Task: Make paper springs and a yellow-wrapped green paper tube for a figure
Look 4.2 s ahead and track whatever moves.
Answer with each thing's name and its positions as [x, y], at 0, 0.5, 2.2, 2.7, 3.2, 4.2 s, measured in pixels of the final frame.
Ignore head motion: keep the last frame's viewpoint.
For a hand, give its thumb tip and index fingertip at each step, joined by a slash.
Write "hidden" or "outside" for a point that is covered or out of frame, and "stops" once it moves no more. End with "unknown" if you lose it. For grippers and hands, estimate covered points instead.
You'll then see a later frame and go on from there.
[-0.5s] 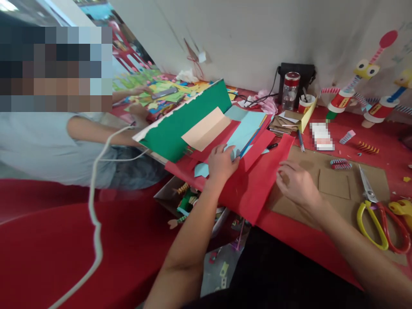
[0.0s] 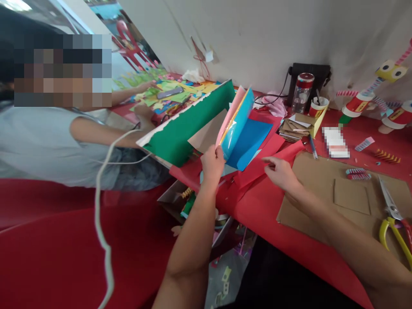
stack of colored paper sheets: [236, 122] [225, 117] [200, 99] [201, 98] [230, 113] [258, 143]
small green paper sheet: hidden hidden [221, 133] [229, 130] [313, 71] [316, 225]
left hand: [218, 148]/[222, 154] [200, 137]/[204, 137] [186, 143]/[178, 137] [190, 148]/[185, 144] [212, 148]/[210, 139] [292, 244]/[310, 241]
right hand: [266, 168]/[258, 163] [245, 151]/[241, 149] [233, 143]/[225, 140] [224, 137]/[230, 137] [309, 93]/[310, 109] [342, 266]/[324, 250]

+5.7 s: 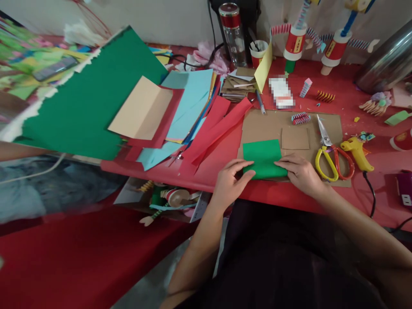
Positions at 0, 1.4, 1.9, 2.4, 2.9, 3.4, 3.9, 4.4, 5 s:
small green paper sheet: [264, 160] [263, 153] [262, 153] [262, 148] [262, 153] [279, 138] [298, 128] [297, 131] [296, 132]
left hand: [254, 170]/[254, 164] [254, 159]/[252, 155] [255, 155]/[251, 151] [254, 146]/[250, 140] [258, 156]/[257, 148] [269, 133]/[273, 131] [293, 133]/[294, 123] [293, 133]/[287, 123] [295, 135]/[290, 125]
right hand: [288, 166]/[270, 165] [286, 158]/[274, 155] [271, 161]/[264, 150] [270, 156]/[266, 150] [270, 154]/[270, 146] [284, 142]/[285, 130] [304, 128]/[307, 122] [303, 130]/[305, 125] [302, 130]/[304, 128]

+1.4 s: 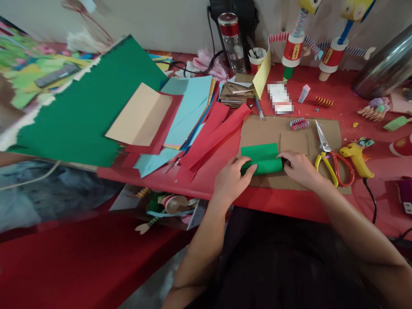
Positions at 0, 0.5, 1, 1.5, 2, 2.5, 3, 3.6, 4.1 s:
small green paper sheet: [261, 160] [260, 159] [261, 155] [260, 160] [277, 145] [296, 136] [294, 138] [293, 140] [285, 131]
left hand: [253, 166]/[250, 161] [253, 161]/[250, 157] [253, 152]/[248, 146] [256, 163]/[256, 154] [267, 140]/[271, 138] [291, 140]/[292, 130] [291, 140]/[285, 130] [293, 143]/[288, 132] [284, 133]/[276, 126]
right hand: [285, 164]/[272, 161] [269, 168]/[262, 156] [269, 162]/[265, 156] [268, 160]/[269, 153] [282, 149]/[283, 137] [303, 135]/[305, 129] [301, 137]/[303, 132] [300, 137]/[302, 135] [303, 139]/[313, 125]

